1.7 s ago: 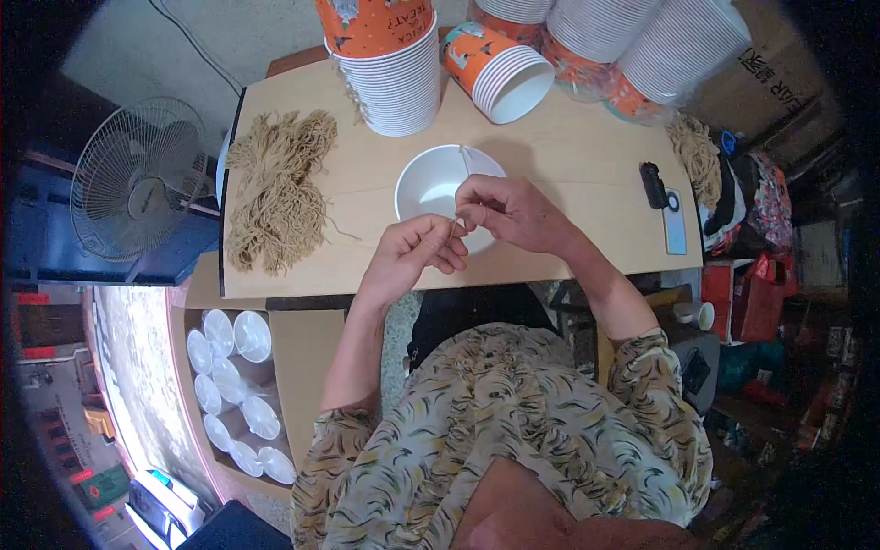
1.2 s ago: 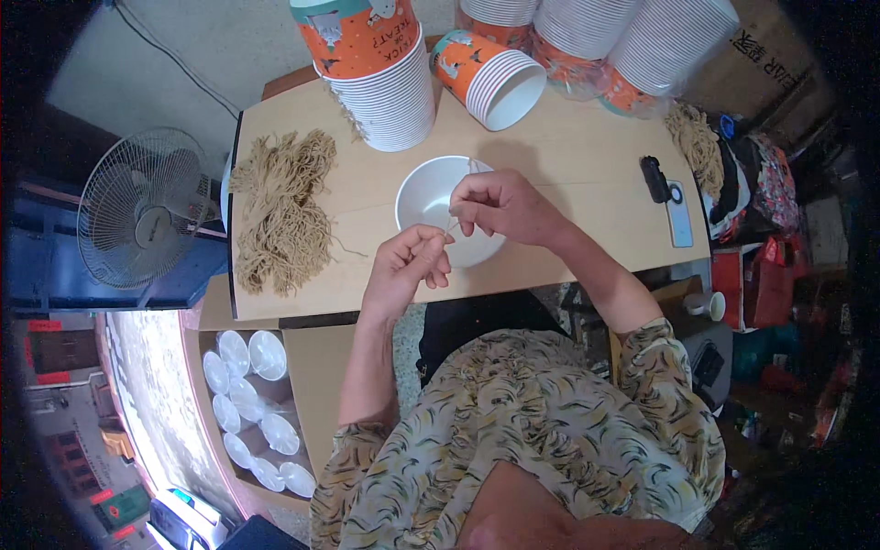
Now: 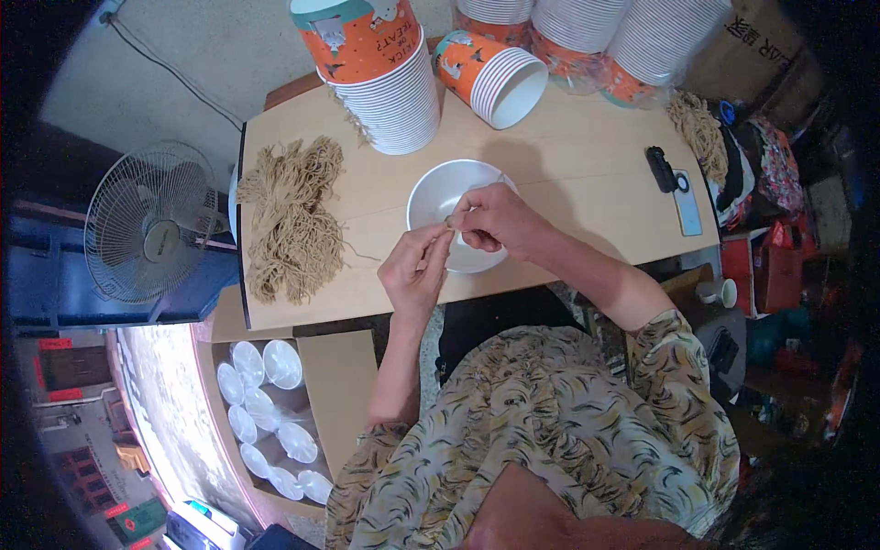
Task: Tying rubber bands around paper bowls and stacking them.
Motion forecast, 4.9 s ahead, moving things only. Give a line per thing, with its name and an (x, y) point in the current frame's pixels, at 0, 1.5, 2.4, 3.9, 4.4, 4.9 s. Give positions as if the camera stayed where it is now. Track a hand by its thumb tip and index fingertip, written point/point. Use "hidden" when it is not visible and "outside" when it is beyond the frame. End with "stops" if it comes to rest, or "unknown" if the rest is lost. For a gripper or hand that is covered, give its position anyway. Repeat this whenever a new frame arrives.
piece of tan twine: (451, 224) (462, 231) (465, 224) (467, 236) stops
left hand: (446, 236)/(440, 223) (454, 237)/(454, 224) (464, 236)/(462, 226) (458, 239)/(455, 236) stops
right hand: (452, 220)/(459, 228) (469, 236)/(472, 229) (470, 224)/(470, 226) stops

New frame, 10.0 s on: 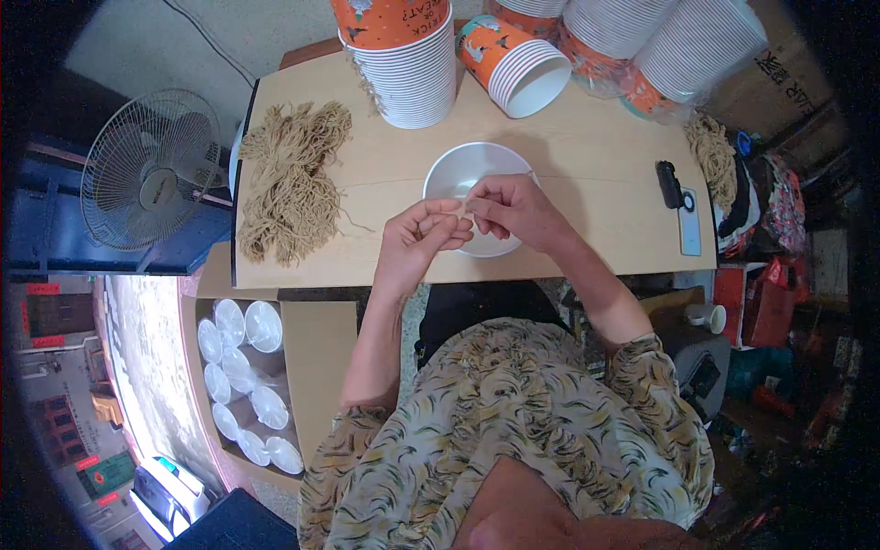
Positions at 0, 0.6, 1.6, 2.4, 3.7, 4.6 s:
orange Halloween paper bucket: (473, 187) (473, 187) (491, 211) (498, 157) outside outside
piece of tan twine: (463, 209) (473, 207) (508, 215) hidden hidden hidden
left hand: (452, 218)/(458, 207) (459, 218)/(467, 220) (464, 254)/(461, 250) (415, 192)/(430, 176) (329, 42)/(338, 36) (523, 72)/(521, 55)
right hand: (470, 204)/(470, 213) (478, 194)/(478, 202) (553, 169)/(551, 177) (533, 245)/(593, 104) outside (533, 73)/(524, 81)

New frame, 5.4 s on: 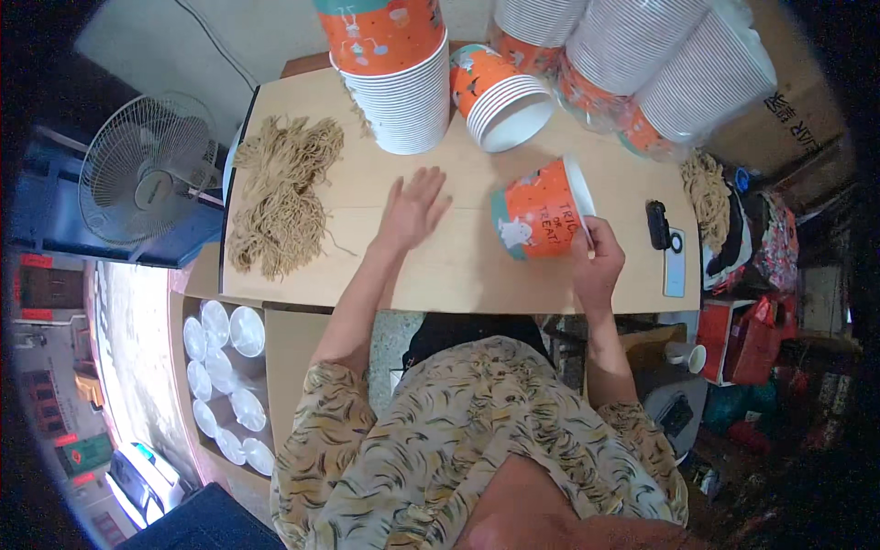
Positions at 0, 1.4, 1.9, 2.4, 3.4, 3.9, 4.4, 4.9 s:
orange Halloween paper bucket: (545, 209) (443, 203) (443, 203) (444, 200) (443, 201) (443, 201) (443, 201) (435, 198)
piece of tan twine: hidden hidden (414, 283) (439, 286) (492, 292) (490, 295) (497, 288) (644, 268)
left hand: (450, 199)/(446, 172) (369, 255)/(371, 268) (452, 329)/(453, 320) (511, 335)/(505, 336) (478, 287)/(483, 280) (477, 291)/(482, 287) (471, 289)/(474, 287) (462, 246)/(464, 228)
right hand: (575, 225)/(574, 221) (450, 299)/(442, 282) (478, 308)/(472, 295) (474, 262)/(475, 253) (504, 291)/(506, 290) (501, 298)/(501, 298) (518, 291)/(517, 290) (651, 277)/(648, 272)

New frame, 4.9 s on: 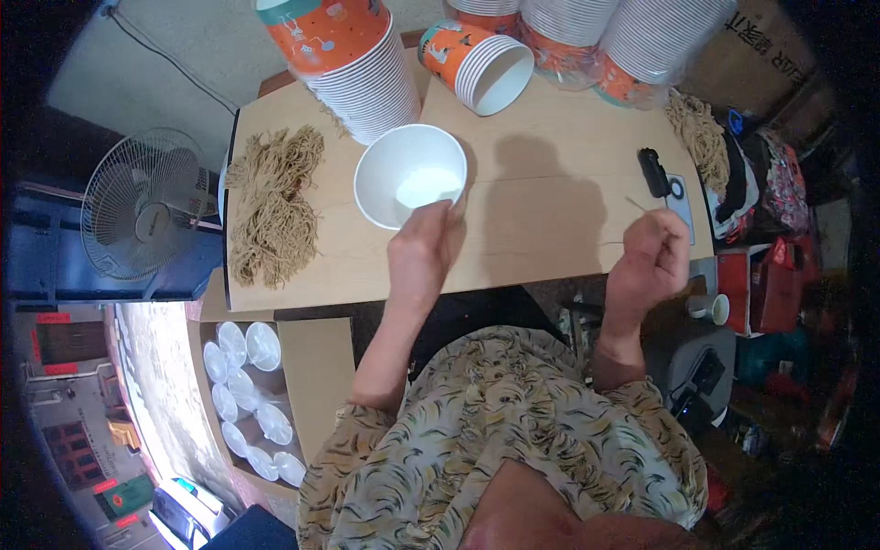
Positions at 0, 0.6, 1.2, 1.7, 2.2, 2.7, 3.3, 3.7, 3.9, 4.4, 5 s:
orange Halloween paper bucket: (410, 177) (437, 221) (415, 213) (407, 199) (413, 217) (412, 219) (409, 217) (410, 216) (411, 215) (395, 202) (388, 188)
piece of tan twine: (635, 208) (450, 207) (436, 211) (440, 233) (443, 252) (440, 256) (434, 255) (435, 256) (435, 256) (424, 246) (410, 214)
left hand: (445, 221)/(444, 202) (410, 227)/(413, 221) (406, 229)/(406, 224) (413, 264)/(415, 252) (419, 282)/(421, 268) (422, 282)/(421, 268) (420, 280)/(422, 261) (421, 280)/(425, 264) (421, 280)/(426, 263) (407, 262)/(414, 250) (391, 210)/(392, 198)
right hand: (644, 216)/(641, 211) (462, 205)/(463, 195) (446, 216)/(452, 208) (448, 222)/(454, 219) (447, 243)/(455, 240) (444, 247)/(452, 245) (440, 247)/(448, 245) (440, 247)/(448, 244) (439, 248)/(447, 245) (431, 234)/(427, 223) (420, 212)/(413, 194)

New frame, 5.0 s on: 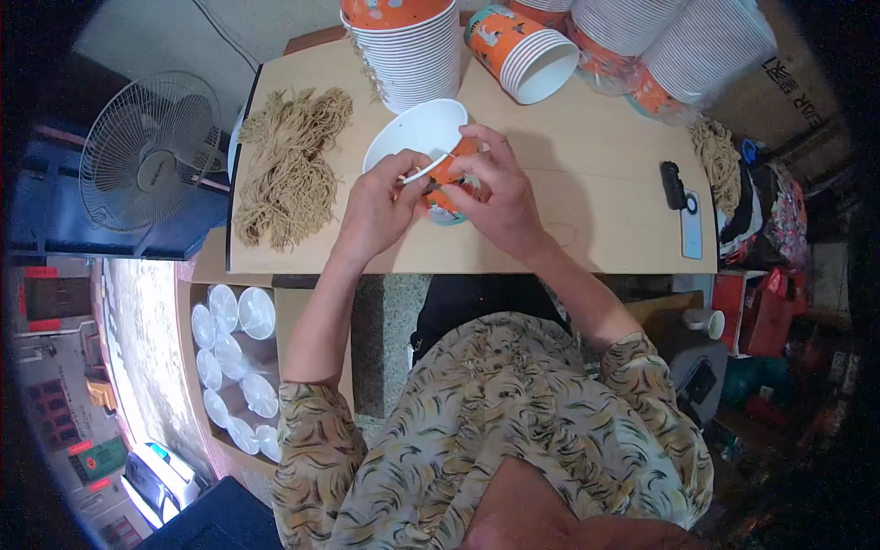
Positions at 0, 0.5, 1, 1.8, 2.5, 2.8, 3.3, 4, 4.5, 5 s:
orange Halloween paper bucket: (426, 158) (445, 172) (448, 169) (401, 161) (410, 159) (408, 159) (399, 160) (393, 152) stops
piece of tan twine: (447, 187) (552, 228) (553, 224) (466, 200) (482, 209) (469, 204) (466, 192) (475, 180) (472, 171) (463, 177)
left hand: (426, 181)/(429, 169) (438, 181)/(445, 170) (450, 179)/(453, 165) (429, 206)/(436, 194) (443, 203)/(448, 191) (441, 204)/(445, 191) (434, 204)/(435, 191) (469, 170)/(477, 189) (455, 177)/(460, 177) (446, 186)/(452, 183)
right hand: (457, 187)/(454, 167) (453, 175)/(458, 167) (476, 168)/(478, 162) (487, 211)/(471, 213) (462, 237)/(457, 237) (473, 218)/(480, 222) (473, 229)/(482, 227) (488, 178)/(495, 175) (487, 170)/(487, 170) (474, 167)/(472, 170)

